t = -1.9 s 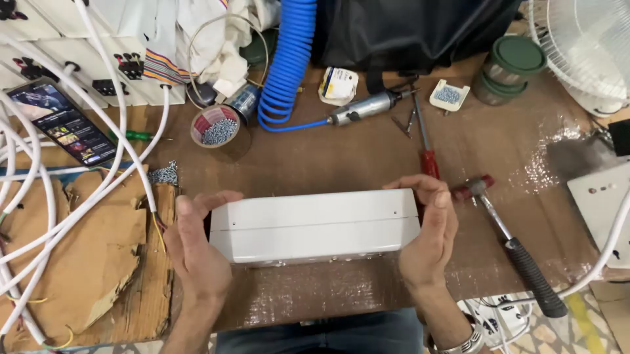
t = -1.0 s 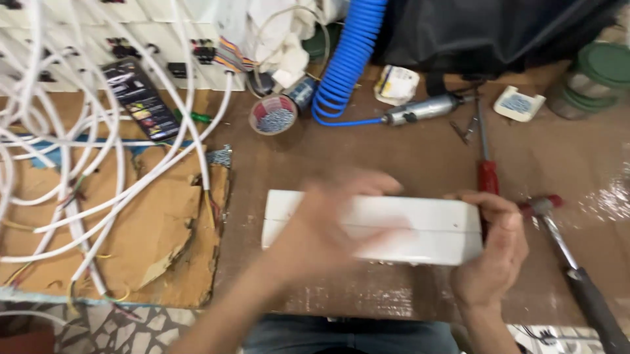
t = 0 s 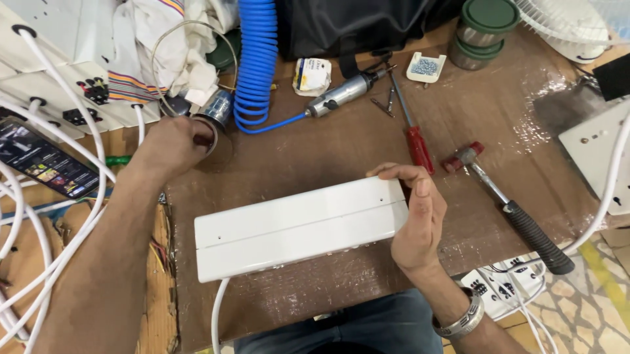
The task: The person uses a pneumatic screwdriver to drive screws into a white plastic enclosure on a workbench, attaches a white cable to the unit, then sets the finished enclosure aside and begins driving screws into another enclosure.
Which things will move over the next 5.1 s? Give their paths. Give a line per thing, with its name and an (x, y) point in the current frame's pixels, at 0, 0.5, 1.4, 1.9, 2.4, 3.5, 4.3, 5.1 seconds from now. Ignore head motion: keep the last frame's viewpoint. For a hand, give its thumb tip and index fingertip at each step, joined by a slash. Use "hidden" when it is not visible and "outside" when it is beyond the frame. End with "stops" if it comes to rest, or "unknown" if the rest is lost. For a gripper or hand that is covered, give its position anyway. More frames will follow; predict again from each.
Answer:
silver pneumatic screwdriver with blue hose: (344, 94) (344, 94) (337, 110) (449, 151) (431, 231) (496, 235) (500, 219) (502, 221)
left hand: (201, 142)/(212, 133) (198, 147)/(203, 139) (200, 160)/(208, 150) (214, 153)/(220, 150) (236, 345)/(247, 335) (197, 147)/(205, 146) (196, 138)/(197, 130) (348, 300)/(364, 295)
right hand: (424, 181)/(386, 178) (414, 184)/(380, 183) (355, 119)/(343, 93) (476, 128)/(405, 137) (448, 222)/(423, 210) (512, 214)/(486, 208) (521, 197)/(489, 189) (520, 203)/(493, 196)

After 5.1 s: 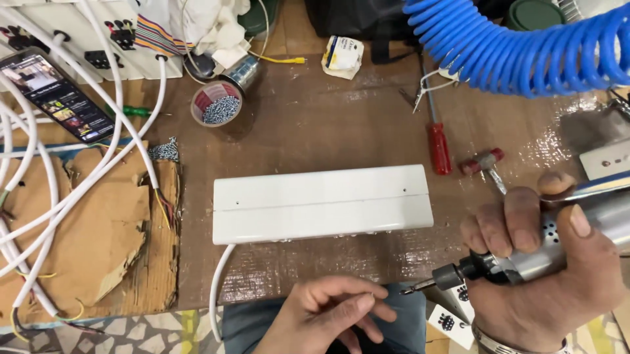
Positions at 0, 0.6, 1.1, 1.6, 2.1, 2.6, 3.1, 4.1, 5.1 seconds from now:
white plastic enclosure: (323, 205) (323, 205) (323, 205) (323, 205) (323, 205) (314, 214) (312, 217) (320, 210) (320, 210)
silver pneumatic screwdriver with blue hose: (556, 239) (547, 252) (553, 253) (552, 116) (538, 101) (541, 117) (537, 123) (555, 138) (586, 161)
small silver screw: (380, 300) (384, 286) (388, 288) (401, 192) (407, 196) (403, 199) hidden hidden (405, 196)
left hand: (365, 297)/(380, 294) (370, 288)/(375, 280) (385, 296)/(385, 271) (405, 205)/(399, 143) (402, 218)/(399, 149) (409, 247)/(400, 155) (394, 212)/(388, 151) (383, 202)/(400, 142) (209, 96)/(217, 92)
right hand: (581, 223)/(546, 211) (566, 240)/(541, 219) (569, 244)/(541, 224) (471, 114)/(504, 62) (451, 122)/(465, 84) (436, 145)/(453, 112) (435, 163)/(457, 130) (455, 157)/(477, 120) (617, 120)/(596, 113)

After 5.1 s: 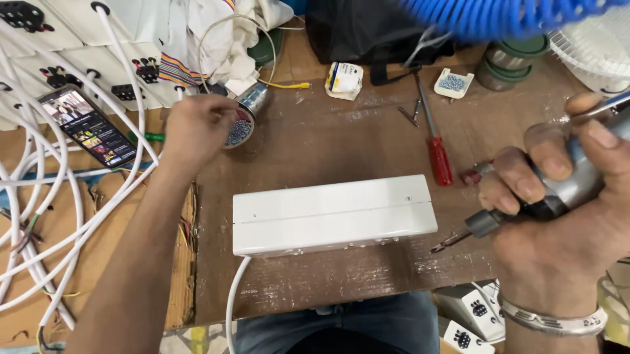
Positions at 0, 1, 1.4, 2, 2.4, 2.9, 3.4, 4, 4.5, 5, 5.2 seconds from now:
white plastic enclosure: (335, 215) (335, 215) (335, 215) (335, 215) (335, 215) (335, 231) (338, 227) (335, 218) (326, 225) stops
silver pneumatic screwdriver with blue hose: (571, 177) (453, 220) (430, 228) (293, 99) (277, 113) (269, 130) (273, 135) (253, 139) (258, 145) (270, 147) (269, 150)
small silver screw: hidden (337, 291) (334, 288) (254, 216) (224, 227) (225, 230) (231, 226) hidden hidden hidden hidden
left hand: (228, 117)/(235, 112) (325, 297)/(332, 284) (327, 299)/(329, 288) (264, 219)/(223, 186) (279, 229)/(233, 191) (285, 220)/(263, 209) (277, 217)/(262, 215) (274, 214)/(265, 192) (268, 210)/(256, 186) (275, 209)/(261, 187) (274, 206)/(258, 195)
right hand: (595, 140)/(576, 133) (439, 212)/(443, 174) (414, 224)/(417, 181) (237, 129)/(244, 94) (219, 151)/(222, 123) (210, 171)/(215, 139) (214, 176)/(213, 136) (208, 178)/(212, 161) (201, 186)/(198, 143) (213, 189)/(207, 146) (212, 190)/(213, 151)

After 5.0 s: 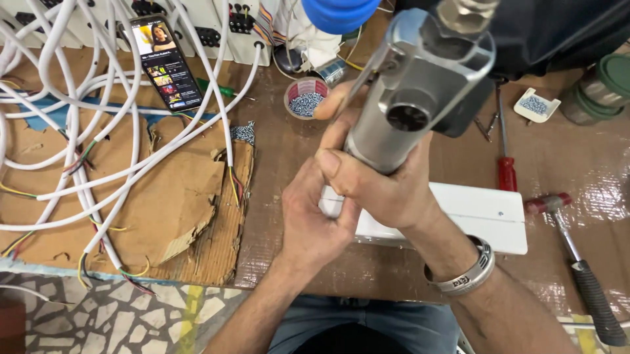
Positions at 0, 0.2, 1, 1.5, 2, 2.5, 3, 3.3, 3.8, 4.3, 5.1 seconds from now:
silver pneumatic screwdriver with blue hose: (394, 123) (395, 126) (490, 84) (465, 86) (415, 122) (458, 81) (436, 77) (428, 85) (417, 88) (421, 81) (521, 89)
left hand: (357, 188)/(349, 163) (355, 186)/(343, 171) (339, 200)/(340, 192) (343, 195)/(340, 185) (496, 51)/(478, 13) (492, 65)/(508, 12) (357, 205)/(354, 191) (356, 205)/(353, 193) (350, 199)/(348, 186) (354, 199)/(351, 190) (305, 186)/(305, 175)
right hand: (324, 155)/(326, 110) (324, 156)/(333, 116) (466, 68)/(453, 59) (432, 90)/(419, 74) (392, 108)/(383, 105) (413, 101)/(407, 66) (372, 106)/(373, 69) (363, 114)/(367, 74) (345, 130)/(351, 87) (358, 122)/(358, 86) (492, 85)/(477, 54)

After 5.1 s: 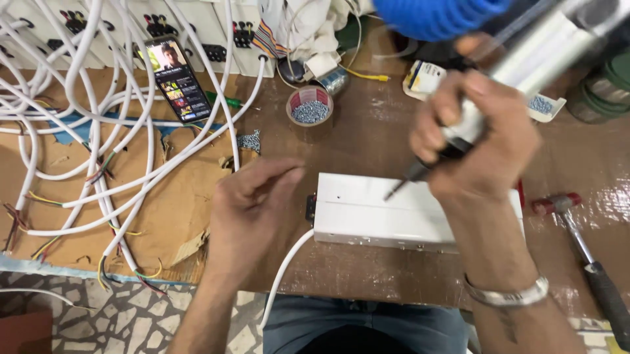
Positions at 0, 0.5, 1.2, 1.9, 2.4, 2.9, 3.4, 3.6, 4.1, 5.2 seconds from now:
silver pneumatic screwdriver with blue hose: (502, 88) (572, 129) (545, 126) (545, 129) (525, 139) (515, 139) (472, 105) (432, 100) (408, 117) (411, 113)
small silver screw: hidden hidden hidden hidden (365, 237) (362, 236) (355, 199) (351, 196) (343, 201) (339, 206)
left hand: (301, 182)/(302, 172) (279, 151)/(279, 142) (324, 112)/(323, 101) (333, 111)/(336, 103) (358, 250)/(358, 239) (358, 248)/(357, 237) (355, 211)/(350, 195) (353, 205)/(348, 192) (354, 203)/(340, 199) (351, 207)/(338, 192)
right hand: (474, 84)/(461, 56) (555, 132)/(533, 113) (522, 126)/(503, 109) (515, 130)/(499, 110) (501, 132)/(484, 110) (483, 140)/(471, 117) (410, 115)/(424, 77) (369, 118)/(376, 88) (340, 147)/(348, 104) (343, 147)/(354, 94)

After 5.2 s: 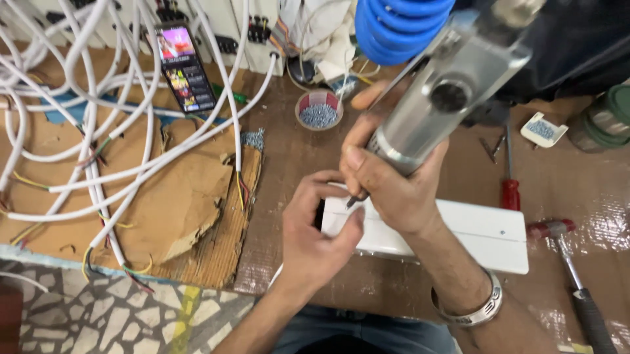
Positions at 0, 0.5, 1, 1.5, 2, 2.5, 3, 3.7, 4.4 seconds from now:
silver pneumatic screwdriver with blue hose: (423, 118) (447, 100) (436, 93) (448, 79) (442, 102) (411, 118) (412, 126) (405, 141) outside
small silver screw: (348, 207) hidden hidden hidden (359, 200) (352, 207) stops
left hand: (357, 209)/(344, 194) (557, 131)/outside (565, 90)/(504, 8) (583, 73)/outside (372, 207)/(363, 151) (357, 214)/(350, 199) (358, 219)/(348, 199) (357, 219)/(349, 199) (355, 211)/(332, 173)
right hand: (354, 149)/(367, 97) (364, 153)/(378, 109) (358, 166)/(369, 116) (361, 164)/(373, 113) (367, 132)/(374, 89) (343, 155)/(352, 109) (337, 163)/(351, 115) (335, 173)/(351, 132) (626, 113)/(595, 110)

